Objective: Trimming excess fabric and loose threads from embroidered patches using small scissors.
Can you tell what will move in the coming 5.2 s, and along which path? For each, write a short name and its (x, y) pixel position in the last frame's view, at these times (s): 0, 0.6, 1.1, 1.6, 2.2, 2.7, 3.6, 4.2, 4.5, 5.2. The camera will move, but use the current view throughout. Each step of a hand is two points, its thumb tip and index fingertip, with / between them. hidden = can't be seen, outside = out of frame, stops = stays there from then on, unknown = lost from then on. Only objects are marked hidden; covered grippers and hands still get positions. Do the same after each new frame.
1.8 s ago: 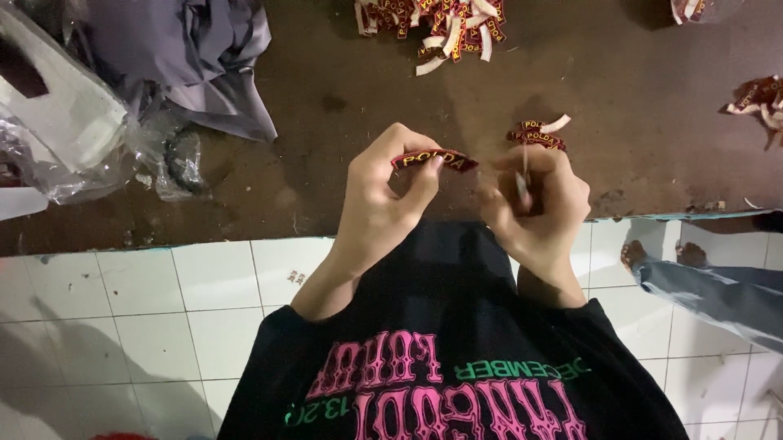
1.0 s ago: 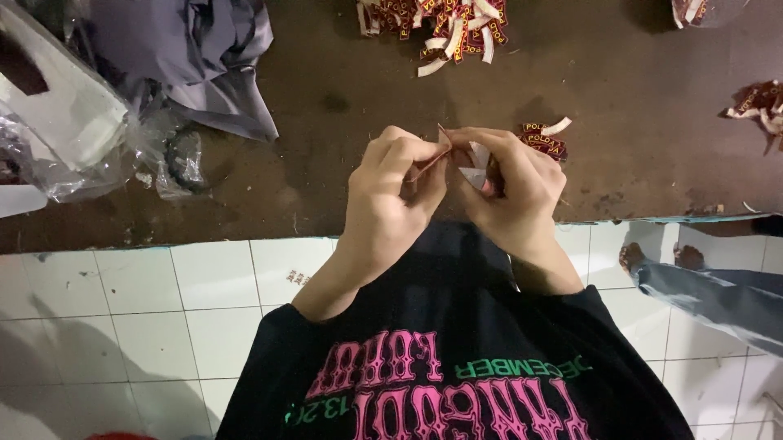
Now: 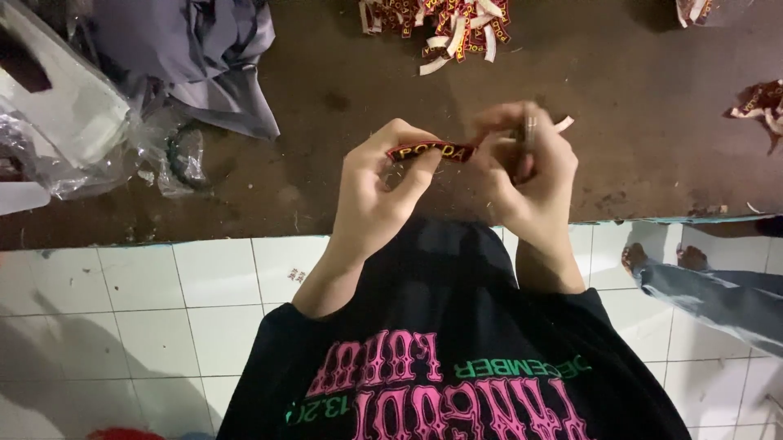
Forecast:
small thread snips: (527, 153) (520, 141) (501, 175) (495, 143) (488, 160) (490, 158) (501, 167) (471, 164) stops
curved embroidered POLDA patch: (432, 152) (437, 144) (430, 134) (431, 136) (430, 127) (429, 129) (447, 132) stops
left hand: (436, 154)/(444, 149) (410, 141)/(446, 142) (403, 137)/(447, 116) (408, 142)/(447, 123) (401, 134)/(436, 109) (400, 140)/(435, 112) (421, 139)/(440, 124) (430, 144)/(441, 131) stops
right hand: (473, 150)/(480, 125) (462, 156)/(473, 120) (464, 143)/(473, 134) (484, 124)/(484, 137) (461, 163)/(480, 156) (467, 160)/(484, 156) (476, 160)/(498, 146) (449, 165)/(478, 147) (437, 164)/(463, 146) (441, 164)/(470, 145)

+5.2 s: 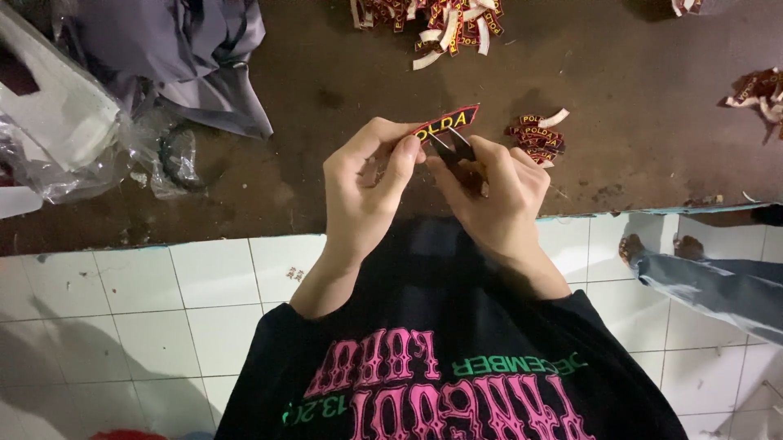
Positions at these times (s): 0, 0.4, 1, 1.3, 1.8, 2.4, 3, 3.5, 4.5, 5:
small thread snips: (460, 159) (455, 166) (456, 160) (456, 161) (454, 158) (519, 135) (461, 163) (456, 160) (449, 168) (449, 169)
curved embroidered POLDA patch: (440, 125) (438, 135) (434, 129) (440, 127) (439, 127) (452, 141) (450, 129) (451, 127) (456, 128) (458, 128)
left hand: (418, 142)/(429, 128) (416, 147)/(427, 150) (415, 139)/(425, 141) (416, 140)/(430, 135) (419, 142)/(431, 136) (417, 145)/(433, 140) (414, 143)/(421, 135) stops
right hand: (435, 160)/(464, 140) (426, 175)/(447, 152) (426, 161)/(438, 138) (436, 165)/(447, 139) (433, 160)/(448, 140) (483, 143)/(487, 135) (433, 173)/(463, 156) (435, 170)/(459, 154) (434, 169)/(446, 155) (435, 170)/(446, 155)

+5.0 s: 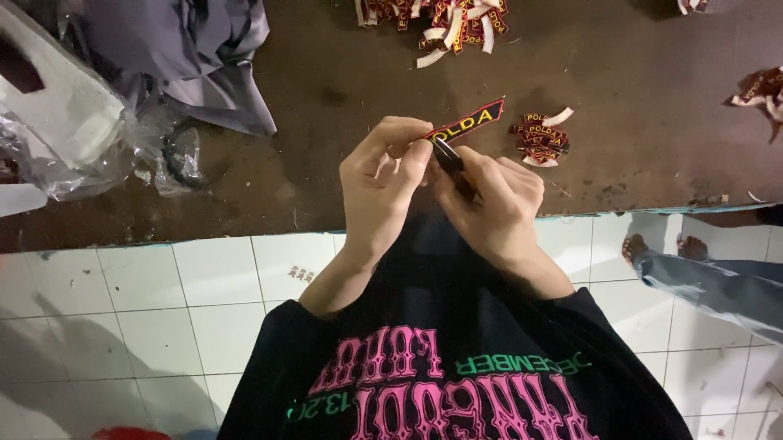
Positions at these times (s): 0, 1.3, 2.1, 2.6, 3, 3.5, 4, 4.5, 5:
small thread snips: (454, 166) (510, 143) (512, 143) (518, 181) (462, 167) (459, 165) (454, 167) (470, 172) (472, 177)
curved embroidered POLDA patch: (464, 125) (446, 153) (452, 143) (458, 128) (427, 107) (429, 108) (417, 109) (428, 114) (433, 121)
left hand: (427, 148)/(433, 132) (402, 128)/(428, 148) (419, 141)/(435, 141) (419, 146)/(428, 134) (424, 153)/(421, 136) (425, 152)/(422, 135) (411, 151)/(406, 134) (416, 157)/(413, 141) (425, 158)/(421, 151)
right hand: (440, 167)/(451, 152) (465, 145)/(467, 149) (472, 147)/(470, 155) (493, 156)/(512, 149) (442, 175)/(463, 151) (437, 170)/(458, 145) (432, 173)/(453, 144) (440, 169)/(450, 139) (440, 146)/(439, 146)

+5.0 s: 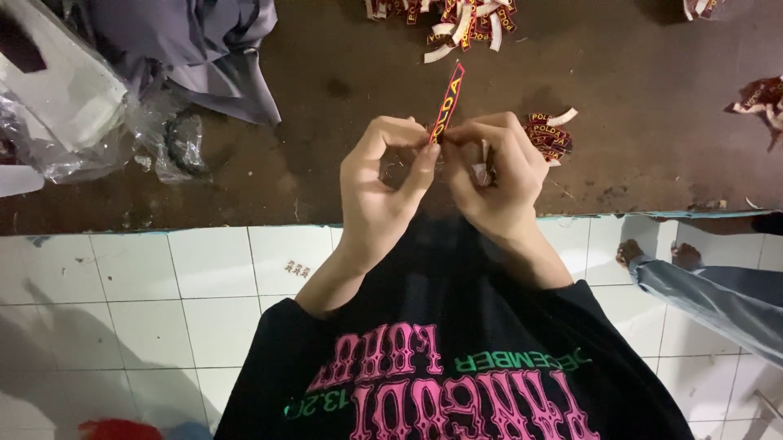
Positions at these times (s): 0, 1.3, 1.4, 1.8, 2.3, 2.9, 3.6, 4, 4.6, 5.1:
small thread snips: (482, 167) (535, 125) (528, 121) (532, 121) (484, 146) (484, 158) (473, 162) (471, 164) (477, 166) (513, 147)
curved embroidered POLDA patch: (445, 110) (448, 129) (446, 128) (449, 126) (433, 145) (429, 147) (427, 152) (430, 153) (436, 161) (445, 147)
left hand: (436, 147)/(432, 139) (409, 133)/(422, 127) (410, 132)/(423, 130) (400, 127)/(425, 126) (440, 150)/(446, 144) (439, 153)/(450, 147) (433, 160)/(450, 152) (431, 163)/(458, 150) (430, 166)/(461, 158) (446, 152)/(441, 149)
right hand: (451, 136)/(451, 135) (483, 128)/(476, 115) (477, 125)/(474, 122) (477, 128)/(474, 120) (458, 128)/(453, 134) (457, 161)/(485, 153) (448, 166)/(473, 156) (445, 169)/(482, 163) (447, 171)/(476, 163) (467, 144)/(481, 150)

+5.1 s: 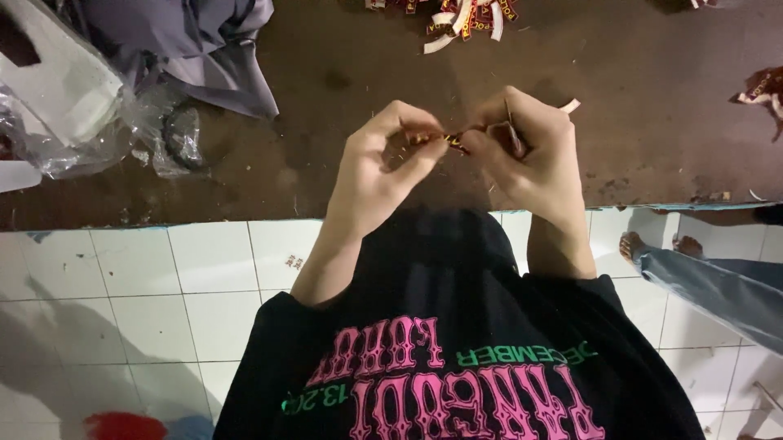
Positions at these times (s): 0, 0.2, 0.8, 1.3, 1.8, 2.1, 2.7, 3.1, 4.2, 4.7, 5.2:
small thread snips: (514, 137) (515, 133) (591, 105) (541, 64) (478, 15) (497, 18) (513, 44) (527, 124) (481, 152) stops
curved embroidered POLDA patch: (444, 139) (439, 128) (550, 123) hidden hidden hidden hidden hidden hidden hidden hidden
curved embroidered POLDA patch: hidden hidden hidden hidden hidden hidden (466, 51) (456, 119) (477, 111) stops
left hand: (444, 143)/(439, 140) (425, 124)/(433, 124) (352, 98)/(383, 110) (396, 136)/(408, 136) (377, 134)/(385, 131) (376, 127)/(387, 126) (420, 106)/(429, 99) (436, 116)/(440, 117) (440, 136)/(444, 122) (433, 136)/(443, 126) (440, 132)/(449, 126)
right hand: (466, 135)/(481, 141) (472, 141)/(470, 139) (573, 107)/(581, 121) (534, 71)/(538, 76) (464, 10)/(479, 33) (485, 20)/(489, 29) (474, 49)/(465, 49) (471, 130)/(479, 98) (459, 158)/(487, 134) (468, 152)/(476, 141) (463, 158)/(475, 138)

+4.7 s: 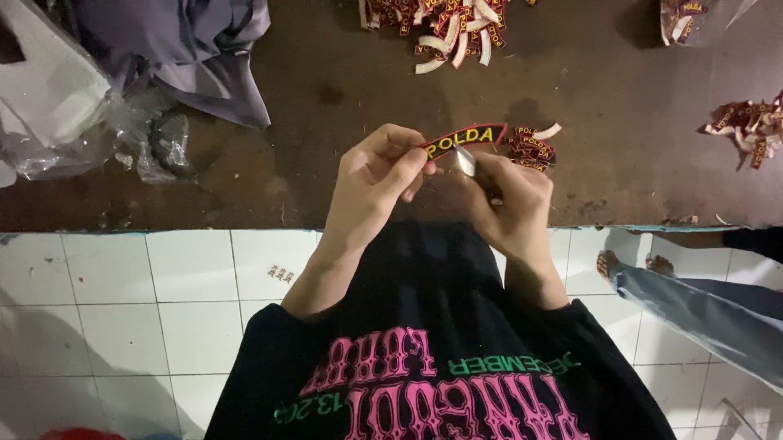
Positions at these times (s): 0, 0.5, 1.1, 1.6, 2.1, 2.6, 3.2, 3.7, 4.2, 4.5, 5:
small thread snips: (475, 172) (470, 169) (463, 171) (515, 187) (489, 174) (465, 175) (475, 165) (476, 168) (537, 136) (549, 138) (526, 172)
curved embroidered POLDA patch: (465, 137) (468, 134) (468, 130) (474, 136) (459, 121) (459, 128) (467, 122) (469, 128) (468, 150) (475, 148) (466, 130)
left hand: (422, 157)/(431, 148) (429, 153)/(438, 148) (427, 151)/(436, 151) (433, 152)/(439, 149) (434, 153)/(440, 149) (434, 150)/(439, 149) (428, 149)/(432, 141) (429, 154)/(431, 145) (436, 161)/(433, 151) (399, 121)/(409, 131) (428, 138)/(436, 134)
right hand: (455, 173)/(463, 162) (450, 178)/(462, 160) (444, 183)/(461, 162) (459, 178)/(478, 162) (446, 151)/(455, 152) (456, 151)/(455, 155) (455, 170)/(469, 153) (453, 170)/(468, 162) (492, 139)/(498, 153) (500, 138)/(497, 152) (492, 166)/(529, 138)

